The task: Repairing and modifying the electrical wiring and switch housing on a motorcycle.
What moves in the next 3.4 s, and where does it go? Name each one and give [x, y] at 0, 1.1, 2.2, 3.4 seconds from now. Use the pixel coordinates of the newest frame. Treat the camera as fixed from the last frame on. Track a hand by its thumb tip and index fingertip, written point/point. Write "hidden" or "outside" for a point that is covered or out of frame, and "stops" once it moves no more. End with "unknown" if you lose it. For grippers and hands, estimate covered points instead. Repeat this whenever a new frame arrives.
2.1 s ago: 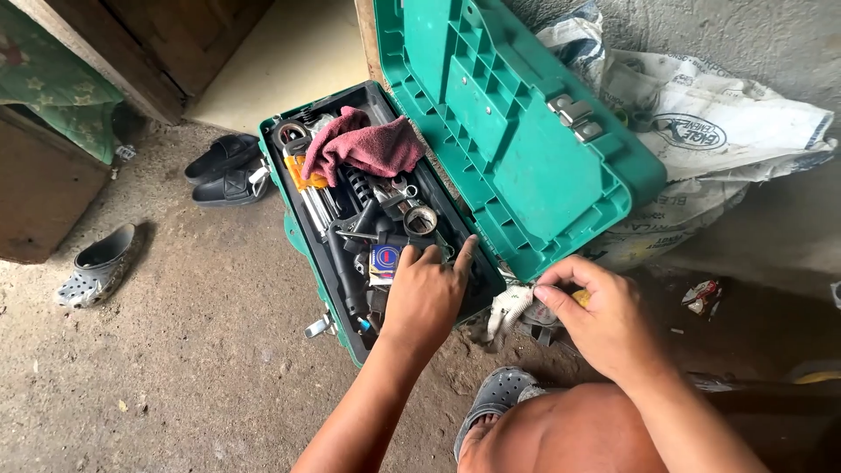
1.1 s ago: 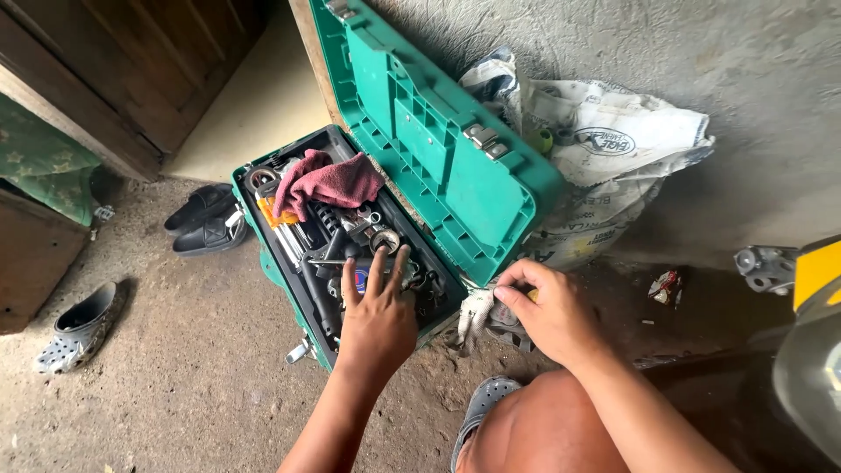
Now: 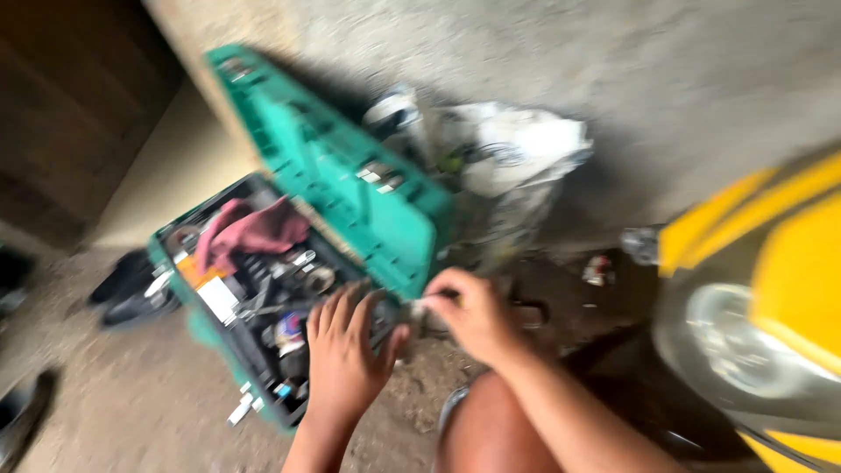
yellow and black stubby screwdriver: hidden outside outside [686, 312]
grey-white patterned rag: hidden outside outside [555, 322]
left hand: [396, 329]/[380, 296] outside outside [449, 334]/[440, 318]
right hand: [426, 300]/[428, 296] outside outside [630, 298]/[625, 272]

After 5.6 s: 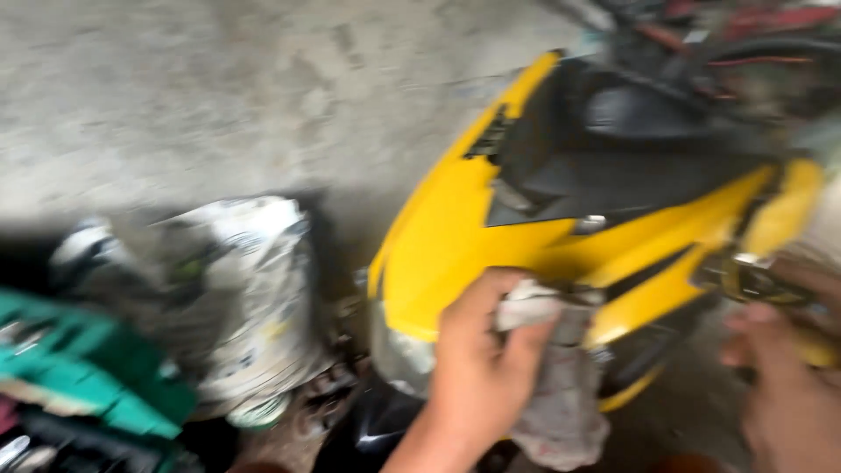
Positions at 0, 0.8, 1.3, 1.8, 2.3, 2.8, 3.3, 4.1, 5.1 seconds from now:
yellow and black stubby screwdriver: hidden outside outside outside outside [837, 361] outside hidden hidden
grey-white patterned rag: [557, 381] [624, 348] outside outside outside outside [839, 354] [780, 360] [714, 373]
black wired switch housing: [744, 277] outside outside outside outside outside outside [790, 194] [774, 243]
left hand: [548, 312]/[537, 294] [616, 318]/[606, 299] outside/[831, 225] outside outside outside outside/[814, 175] [807, 210]/[774, 184] [684, 264]/[668, 243]

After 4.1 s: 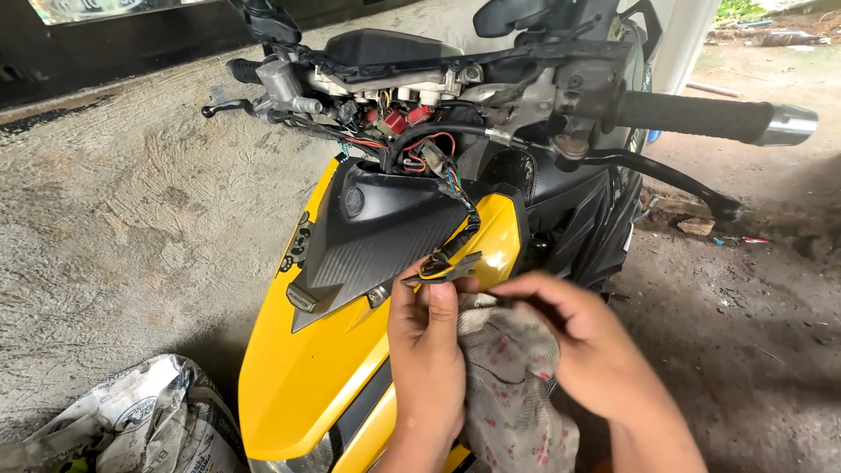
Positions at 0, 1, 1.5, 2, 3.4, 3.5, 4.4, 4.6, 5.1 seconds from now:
grey-white patterned rag: [513, 381] [479, 410] [401, 454] outside outside outside outside outside outside
black wired switch housing: [444, 271] [467, 299] hidden hidden hidden hidden hidden hidden hidden
left hand: [446, 283]/[446, 261] [414, 338]/[417, 319] outside outside outside outside outside outside outside
right hand: [515, 316]/[503, 292] [496, 371]/[480, 353] unknown

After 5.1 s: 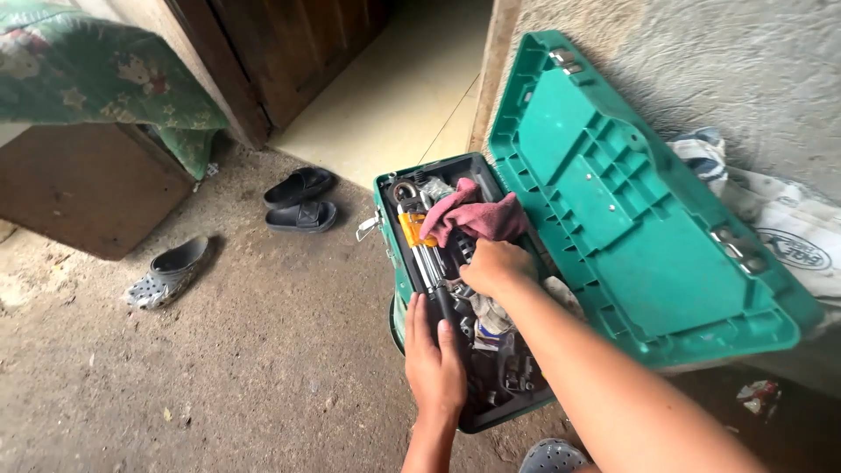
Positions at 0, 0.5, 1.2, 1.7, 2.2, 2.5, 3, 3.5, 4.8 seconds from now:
grey-white patterned rag: [499, 309] [501, 308] [567, 282] [601, 247] [620, 246] [625, 246] [618, 248] [620, 244] [599, 249]
green plastic toolbox: [559, 250] [559, 242] [552, 248] [494, 293] stops
black tool tray with tools: [476, 286] [477, 282] [542, 273] [576, 249] [596, 254] [593, 248] [578, 243] [583, 246] [572, 243]
left hand: [441, 323]/[417, 298] [423, 330]/[412, 300] [438, 344]/[421, 304] [449, 360]/[438, 318] [500, 359]/[509, 322] [498, 354]/[519, 334] [484, 324]/[491, 311] [478, 317]/[491, 305] [504, 335]/[512, 310]
right hand: [465, 274]/[481, 270] [472, 259]/[480, 246] [509, 244]/[519, 232] [534, 204]/[536, 202] [544, 205]/[549, 196] [548, 199]/[554, 194] [551, 202]/[560, 207] [560, 201]/[571, 203] [563, 211]/[583, 206]

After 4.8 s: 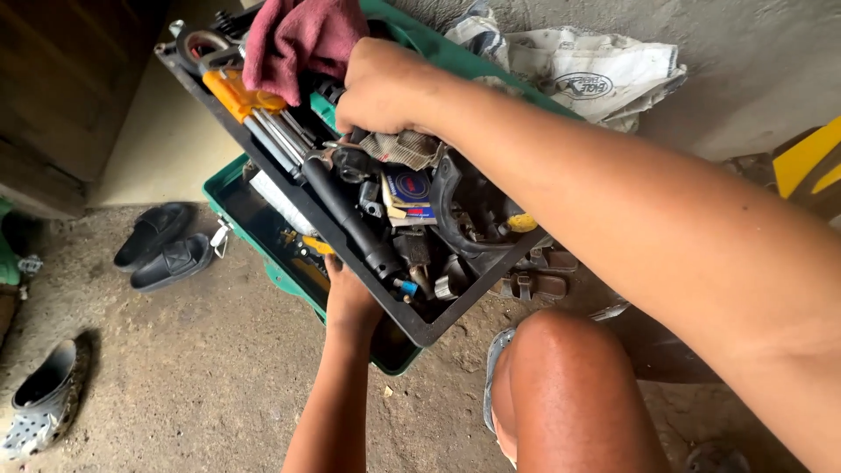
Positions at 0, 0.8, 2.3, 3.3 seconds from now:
grey-white patterned rag: [401, 147] [410, 144] [483, 136] [502, 149]
black tool tray with tools: [368, 151] [373, 155] [443, 159] [449, 162]
white flat packet: [279, 200] [279, 200] [347, 188] [370, 189]
left hand: [386, 271]/[384, 247] [382, 270]/[373, 245] [383, 232]/[339, 210] [385, 234]/[386, 231]
right hand: [348, 126]/[366, 113] [353, 130]/[369, 115] [402, 130]/[409, 110] [410, 139]/[417, 124]

